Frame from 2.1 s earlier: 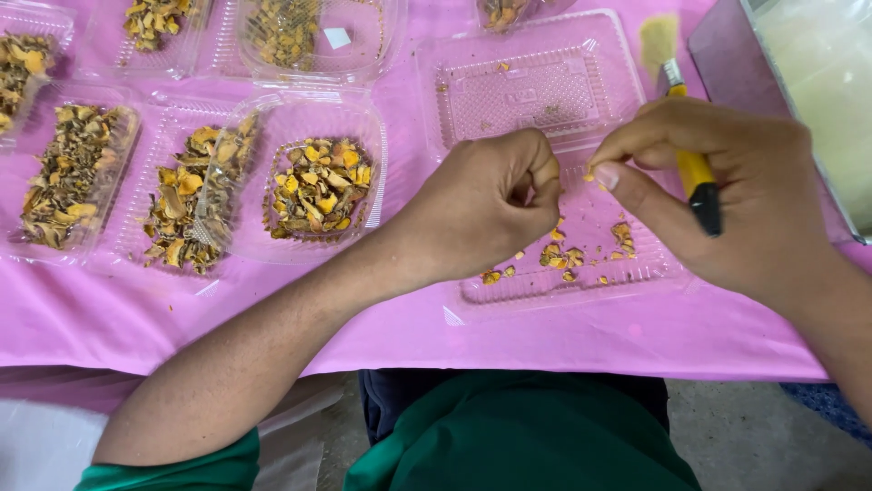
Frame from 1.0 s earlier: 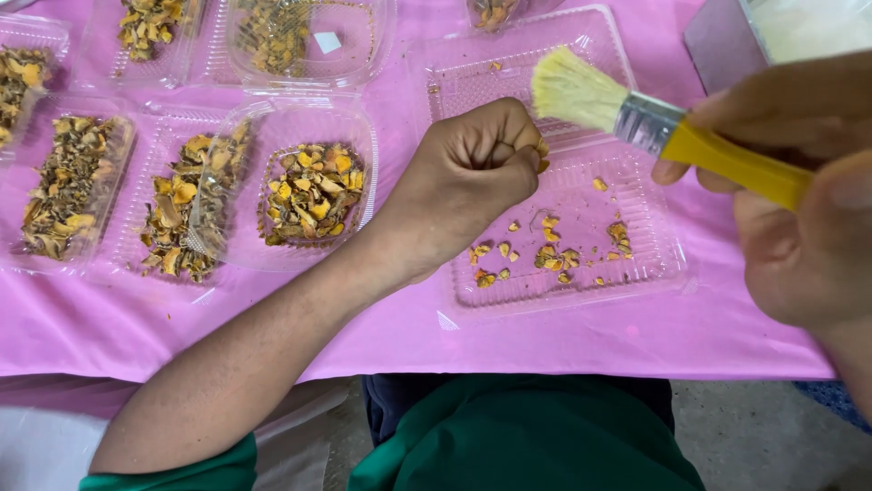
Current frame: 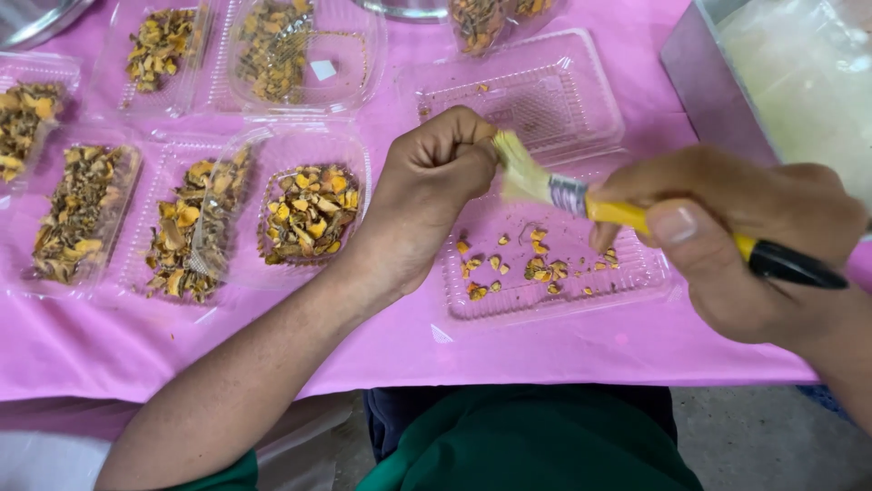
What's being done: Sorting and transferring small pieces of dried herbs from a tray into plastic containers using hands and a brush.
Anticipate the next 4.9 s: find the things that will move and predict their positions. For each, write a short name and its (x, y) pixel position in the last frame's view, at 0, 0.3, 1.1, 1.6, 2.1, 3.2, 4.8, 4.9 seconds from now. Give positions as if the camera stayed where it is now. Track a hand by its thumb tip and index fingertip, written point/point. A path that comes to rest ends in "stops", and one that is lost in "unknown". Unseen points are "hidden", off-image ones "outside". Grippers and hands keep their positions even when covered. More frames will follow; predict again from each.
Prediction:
yellow-handled paintbrush: (654, 221) (682, 244) (590, 146) (611, 155) (602, 173) (638, 274) hidden hidden
small yellow dried herb piece: (497, 145) (506, 141) (542, 203) (568, 188) (558, 188) (495, 140) hidden hidden
left hand: (494, 157)/(492, 172) (491, 155)/(494, 170) (531, 204)/(533, 204) (549, 201)/(542, 214) (550, 217)/(534, 225) (500, 154)/(474, 178) (494, 235)/(531, 249) (495, 230)/(531, 247)
right hand: (705, 194)/(626, 174) (689, 212)/(627, 200) (568, 199)/(553, 192) (574, 187)/(577, 189) (561, 197)/(567, 195) (632, 254)/(607, 256) unknown

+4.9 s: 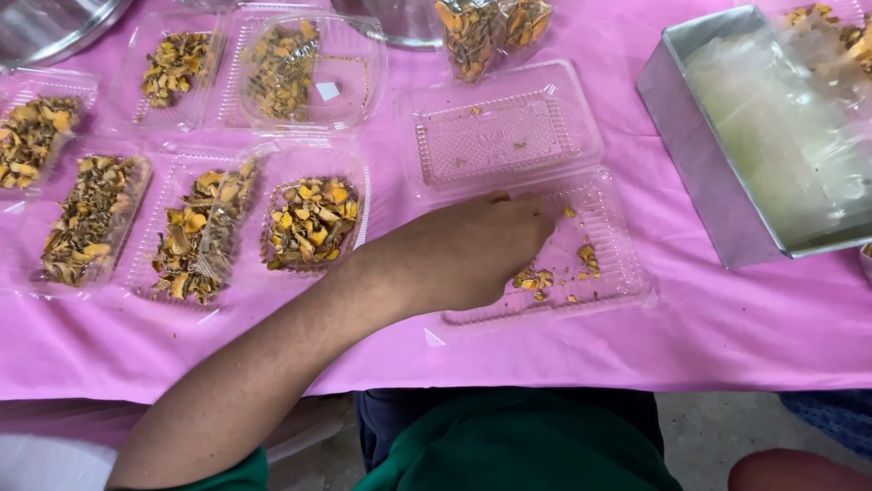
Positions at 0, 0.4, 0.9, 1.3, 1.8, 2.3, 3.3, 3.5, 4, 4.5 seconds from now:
yellow-handled paintbrush: hidden hidden (666, 233) (642, 230) (623, 222) (673, 293) (616, 322) (639, 318) (633, 227) (619, 241)
small orange dried herb piece: hidden hidden (569, 227) (557, 244) (548, 249) (521, 200) (514, 189) (526, 204) (558, 245) (567, 256)
left hand: (487, 247)/(520, 264) (476, 250)/(506, 264) (560, 230)/(556, 247) (548, 248)/(519, 269) (525, 258)/(515, 272) (507, 219)/(489, 227) (508, 202)/(493, 222) (509, 209)/(495, 227) (547, 250)/(545, 271) (554, 266)/(554, 269)
right hand: (824, 255)/(809, 253) (753, 249)/(744, 246) (575, 256)/(580, 230) (564, 255)/(564, 244) (557, 259)/(549, 266) (740, 355)/(677, 276) (705, 350)/(656, 304) (726, 335)/(679, 299) (576, 256)/(581, 233) (576, 259)/(578, 255)

